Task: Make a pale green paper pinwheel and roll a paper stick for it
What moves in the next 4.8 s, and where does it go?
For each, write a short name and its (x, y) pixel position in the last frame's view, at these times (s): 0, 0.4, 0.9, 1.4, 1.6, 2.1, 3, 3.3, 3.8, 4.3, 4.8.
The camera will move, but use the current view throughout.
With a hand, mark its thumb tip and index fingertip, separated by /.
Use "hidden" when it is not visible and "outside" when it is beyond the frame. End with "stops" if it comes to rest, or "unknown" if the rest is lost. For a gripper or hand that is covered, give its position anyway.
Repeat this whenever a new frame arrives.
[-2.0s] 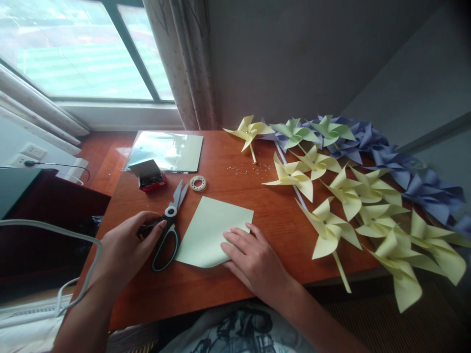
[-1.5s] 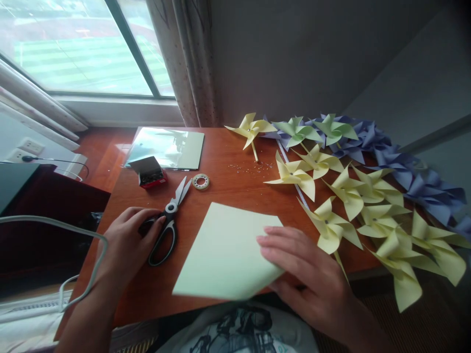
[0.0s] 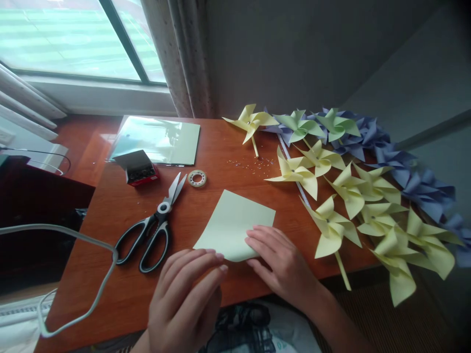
pale green paper square: (235, 225) (237, 220) (237, 218) (243, 217) (243, 217) (241, 217) (236, 215) stops
left hand: (209, 277)/(227, 275) (232, 265)/(247, 253) (229, 256)/(237, 252) (244, 259)/(251, 258) (244, 258)/(251, 259) (243, 257)/(249, 258) (241, 267)/(251, 260) (243, 260)/(248, 263) stops
right hand: (252, 259)/(244, 244) (253, 260)/(245, 241) (258, 264)/(250, 268) (258, 255)/(252, 252) (258, 259)/(251, 257) stops

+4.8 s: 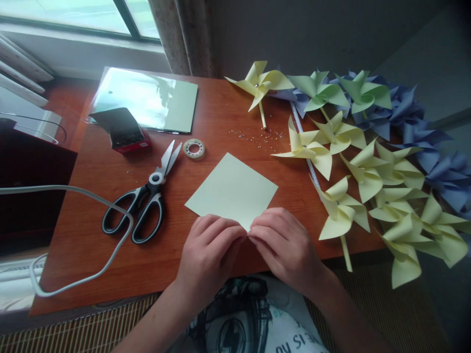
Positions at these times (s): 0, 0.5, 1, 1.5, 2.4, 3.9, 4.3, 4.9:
pale green paper square: (233, 192) (234, 190) (240, 197) (237, 199) (234, 200) (235, 195) (234, 196) (233, 205)
left hand: (240, 236)/(247, 238) (235, 235)/(244, 233) (238, 235)/(243, 253) (259, 235)/(258, 249) (264, 237)/(257, 260) (256, 233)/(251, 237) (257, 234)/(252, 237) (260, 242)/(257, 236)
right hand: (256, 237)/(248, 236) (255, 237)/(251, 238) (258, 247)/(252, 249) (274, 244)/(272, 243) (264, 243)/(266, 253) (262, 237)/(264, 242) (263, 237)/(263, 242) (265, 234)/(266, 241)

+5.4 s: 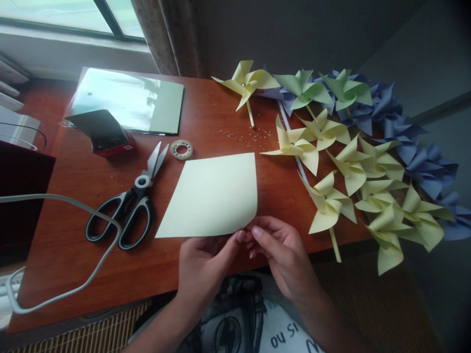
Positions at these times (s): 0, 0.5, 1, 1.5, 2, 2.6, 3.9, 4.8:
pale green paper square: (214, 196) (220, 192) (224, 193) (222, 194) (225, 195) (221, 197) (220, 197) (222, 191)
left hand: (245, 234)/(244, 232) (246, 230)/(236, 223) (247, 234)/(246, 239) (247, 238)/(245, 240) (247, 235)/(245, 238) (251, 231)/(248, 242) (245, 238)/(247, 236) (249, 230)/(247, 238)
right hand: (253, 226)/(247, 227) (247, 233)/(245, 235) (247, 232)/(250, 240) (245, 233)/(250, 243) (247, 237)/(250, 246) (249, 232)/(250, 238) (251, 232)/(253, 240) (253, 240)/(249, 242)

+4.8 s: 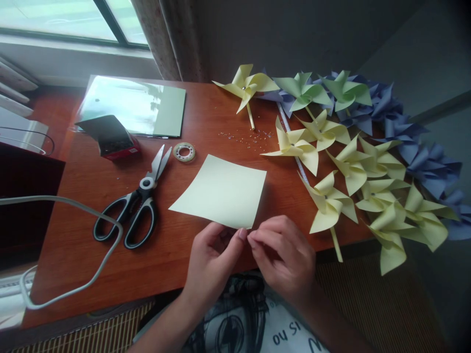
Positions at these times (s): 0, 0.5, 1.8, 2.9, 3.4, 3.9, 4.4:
left hand: (250, 229)/(248, 237) (244, 231)/(243, 240) (243, 235)/(240, 246) (240, 233)/(242, 241) (241, 232)/(240, 243) (241, 231)/(239, 241) (236, 229)/(233, 244)
right hand: (254, 239)/(249, 240) (251, 237)/(243, 238) (245, 228)/(247, 235) (242, 233)/(242, 242) (241, 233)/(242, 240) (239, 232)/(243, 244) (247, 235)/(239, 236)

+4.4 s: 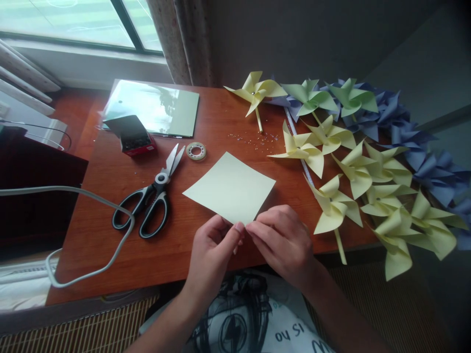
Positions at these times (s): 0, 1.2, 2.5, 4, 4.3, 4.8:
pale green paper square: (230, 188) (229, 185) (240, 189) (228, 190) (225, 192) (240, 188)
left hand: (244, 223)/(241, 237) (239, 219)/(236, 232) (245, 225)/(245, 230) (249, 227)/(246, 226) (250, 229)/(246, 231) (245, 224)/(243, 227)
right hand: (254, 230)/(247, 229) (253, 228)/(250, 230) (244, 226)/(244, 230) stops

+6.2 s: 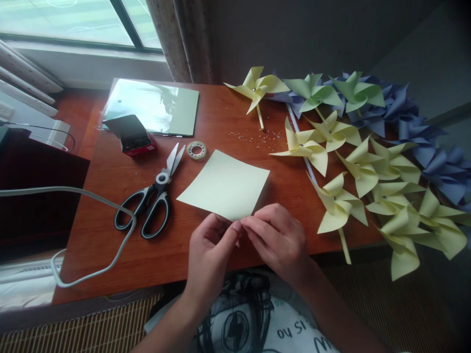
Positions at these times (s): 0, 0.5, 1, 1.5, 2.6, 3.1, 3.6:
pale green paper square: (225, 185) (224, 182) (234, 182) (238, 184) (234, 184) stops
left hand: (241, 223)/(239, 230) (242, 221)/(239, 231) (234, 217)/(231, 221) (238, 222)/(235, 226) (244, 219)/(240, 230) (248, 218)/(243, 230) (244, 216)/(240, 230)
right hand: (248, 226)/(241, 226) (249, 221)/(244, 226) (248, 227)/(246, 232) (240, 219)/(240, 225) (245, 218)/(244, 228) (249, 217)/(252, 229) (255, 223)/(246, 223)

